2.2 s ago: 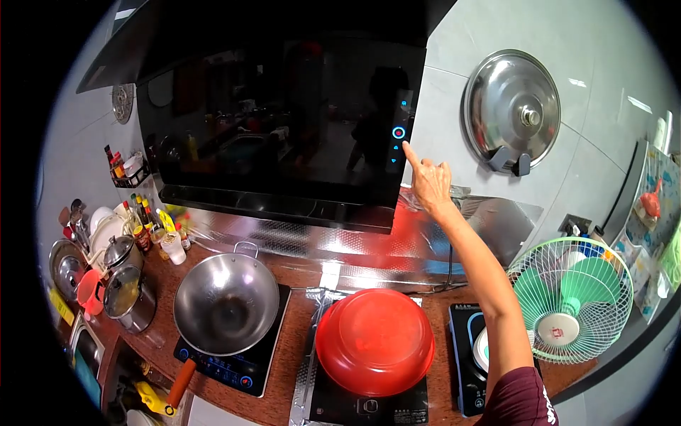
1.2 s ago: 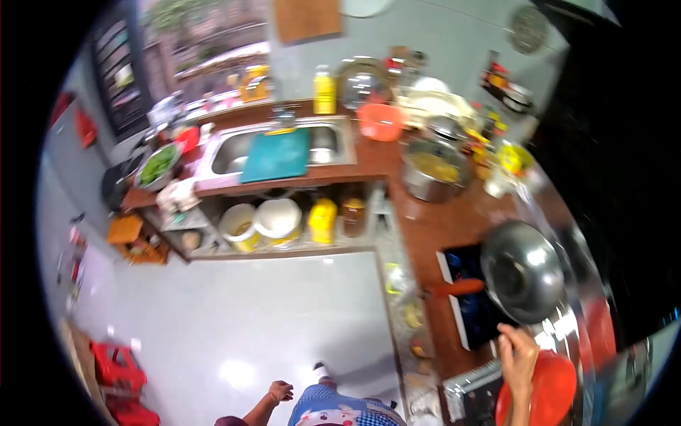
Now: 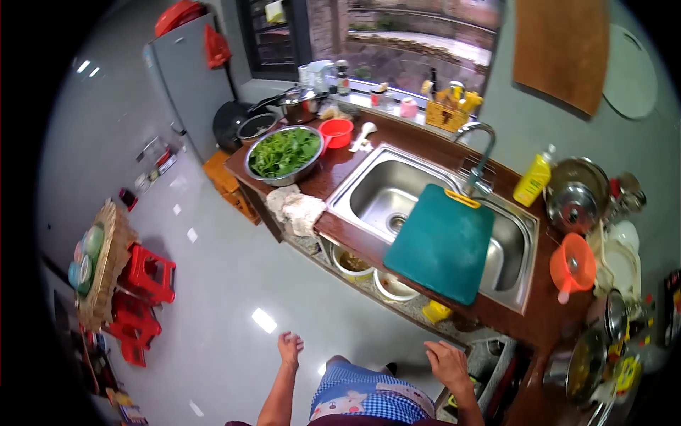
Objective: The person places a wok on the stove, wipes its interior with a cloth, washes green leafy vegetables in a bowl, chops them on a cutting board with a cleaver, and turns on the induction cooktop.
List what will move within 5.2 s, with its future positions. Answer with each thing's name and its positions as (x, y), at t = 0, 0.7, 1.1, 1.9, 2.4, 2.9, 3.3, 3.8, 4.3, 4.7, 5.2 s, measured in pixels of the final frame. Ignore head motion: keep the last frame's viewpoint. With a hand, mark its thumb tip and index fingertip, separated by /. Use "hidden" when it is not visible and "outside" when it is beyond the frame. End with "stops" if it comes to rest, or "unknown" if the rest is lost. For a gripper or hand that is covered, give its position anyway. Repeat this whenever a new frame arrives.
bunch of leafy greens: (284, 152) (284, 152) (281, 151) (286, 158) (278, 143) (279, 134) (271, 127) (259, 106) (268, 116) (313, 124) (447, 221)
left hand: (295, 336)/(288, 332) (256, 155)/(254, 157) (271, 147)/(258, 159) (286, 153)/(276, 152) (281, 137)/(278, 133) (279, 125)/(277, 119) (266, 115)/(263, 110) (255, 98)/(252, 95) (270, 112)/(265, 104) (320, 113)/(322, 106) (454, 221)/(461, 210)
right hand: (429, 353)/(427, 344) (321, 172)/(321, 162) (291, 150)/(306, 128) (285, 155)/(291, 150) (276, 143)/(279, 133) (278, 131)/(283, 121) (295, 146)/(302, 133) (298, 150)/(297, 138) (280, 112)/(295, 106) (327, 120)/(335, 120) (457, 227)/(453, 229)

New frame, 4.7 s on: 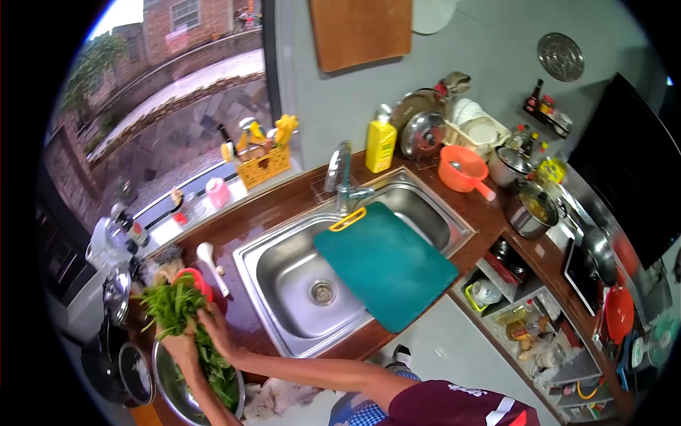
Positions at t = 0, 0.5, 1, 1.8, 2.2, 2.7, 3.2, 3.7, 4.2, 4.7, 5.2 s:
bunch of leafy greens: (194, 332) (382, 252) (396, 262) (407, 247) (394, 266) (397, 264) (381, 261) stops
left hand: (188, 315)/(175, 303) (394, 247)/(383, 233) (402, 252)/(377, 238) (377, 218)/(361, 205) (386, 250)/(371, 243) (386, 249)/(363, 238) (381, 321)/(369, 312) outside outside outside (457, 425)/outside
right hand: (200, 311)/(200, 298) (399, 248)/(389, 251) (426, 251)/(419, 256) (405, 239)/(397, 225) (390, 250)/(381, 243) (391, 250)/(382, 234) (422, 252)/(419, 239) (398, 419)/(384, 422) (330, 422)/(317, 424) (266, 364)/(263, 355) (254, 351)/(255, 341)

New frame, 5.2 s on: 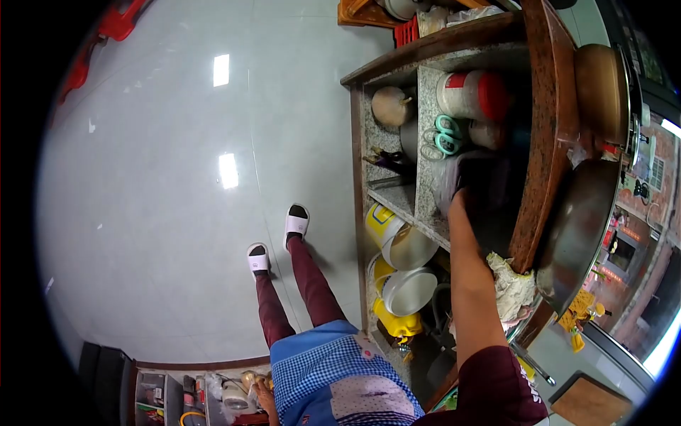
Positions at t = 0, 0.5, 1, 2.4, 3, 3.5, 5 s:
bunch of leafy greens: (483, 376) (483, 376) (483, 376) (483, 376) (480, 389) (490, 398) (481, 384)
steel cleaver: hidden hidden (411, 387) (487, 408) (470, 418) (474, 416) (486, 406)
left hand: (268, 388)/(261, 381) (255, 383)/(247, 376) (216, 361)/(204, 351) (504, 389)/(506, 390) (496, 378)/(499, 373) (502, 370)/(506, 350) (474, 385)/(488, 378)
right hand: (465, 194)/(469, 199) (462, 188)/(462, 197) (433, 407)/(421, 398) (476, 417)/(473, 417) (461, 425)/(458, 425) (465, 424)/(462, 423) (472, 418)/(471, 414)

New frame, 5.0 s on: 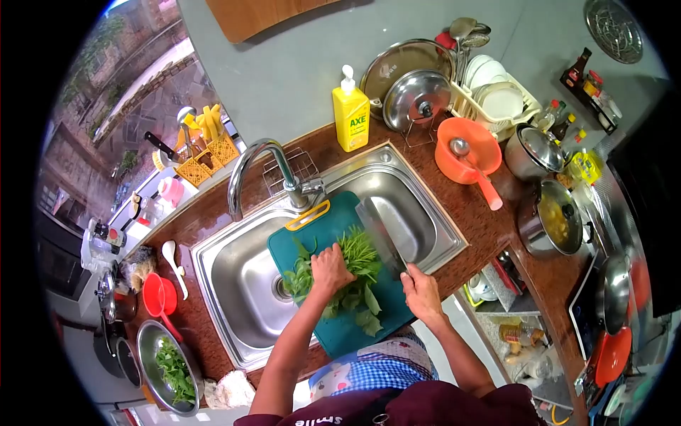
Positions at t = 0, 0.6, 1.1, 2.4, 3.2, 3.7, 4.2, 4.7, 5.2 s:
steel cleaver: (383, 241) (351, 253) (338, 249) (335, 242) (335, 251) (347, 238) (345, 266) (339, 267) (327, 256)
left hand: (353, 277)/(336, 254) (344, 280)/(331, 266) (341, 280)/(331, 265) (340, 290)/(323, 266) (338, 287)/(321, 267) (343, 286)/(327, 264) (349, 290)/(321, 256) (339, 294)/(320, 269) (337, 293)/(323, 269)
right hand: (404, 275)/(404, 269) (380, 281)/(382, 274) (365, 278)/(364, 266) (358, 269)/(359, 262) (364, 280)/(364, 270) (369, 266)/(376, 263) (370, 291)/(377, 289) (365, 292)/(374, 291) (356, 281)/(357, 276)

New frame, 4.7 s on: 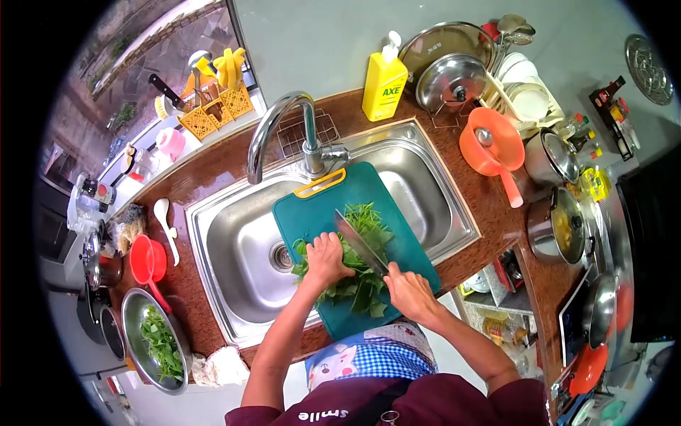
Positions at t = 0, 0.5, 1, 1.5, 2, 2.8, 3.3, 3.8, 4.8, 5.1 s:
bunch of leafy greens: (349, 261) (349, 259) (349, 256) (350, 259) (352, 258) (358, 257) (357, 254) (357, 251) (362, 247) (360, 239)
steel cleaver: (363, 246) (346, 232) (337, 230) (349, 243) (348, 235) (368, 245) (349, 260) (339, 259) (336, 254) (328, 243)
left hand: (350, 273)/(333, 244) (348, 271)/(336, 244) (347, 271)/(335, 246) (346, 271)/(335, 247) (347, 277)/(336, 253) (358, 288)/(325, 228) (344, 279)/(323, 251) (336, 278)/(328, 263) (332, 276)/(330, 266) (349, 284)/(348, 277)
right hand: (389, 277)/(397, 276) (376, 262)/(377, 257) (362, 261)/(363, 250) (376, 277)/(376, 261) (370, 263)/(373, 255) (392, 274)/(399, 271) (382, 292)/(388, 288) (376, 287)/(374, 275) (364, 283)/(367, 274) (359, 273)/(359, 263)

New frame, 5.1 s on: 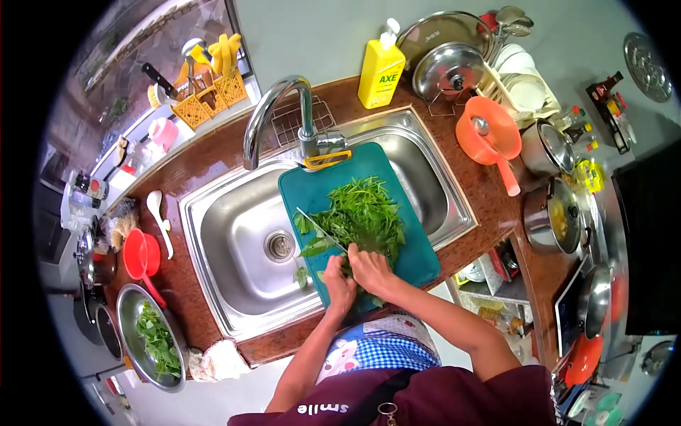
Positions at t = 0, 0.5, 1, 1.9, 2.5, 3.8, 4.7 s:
steel cleaver: (325, 231) (346, 231) (388, 174) (357, 189) (401, 180) (384, 254) (288, 343)
single green leaf: (301, 277) (301, 277) (301, 277) (301, 277) (301, 277) (162, 341) hidden
left hand: (347, 273)/(345, 265) (349, 266)/(331, 253) (390, 290)/(340, 261) (386, 242)/(341, 219) (336, 259)/(315, 239) (156, 339)/(152, 339) (149, 352)/(168, 367)
right hand: (357, 262)/(356, 251) (382, 260)/(389, 256) (418, 198)/(419, 195) (400, 199)/(399, 196) (429, 209)/(427, 202) (408, 296)/(411, 286) (320, 374)/(323, 373)

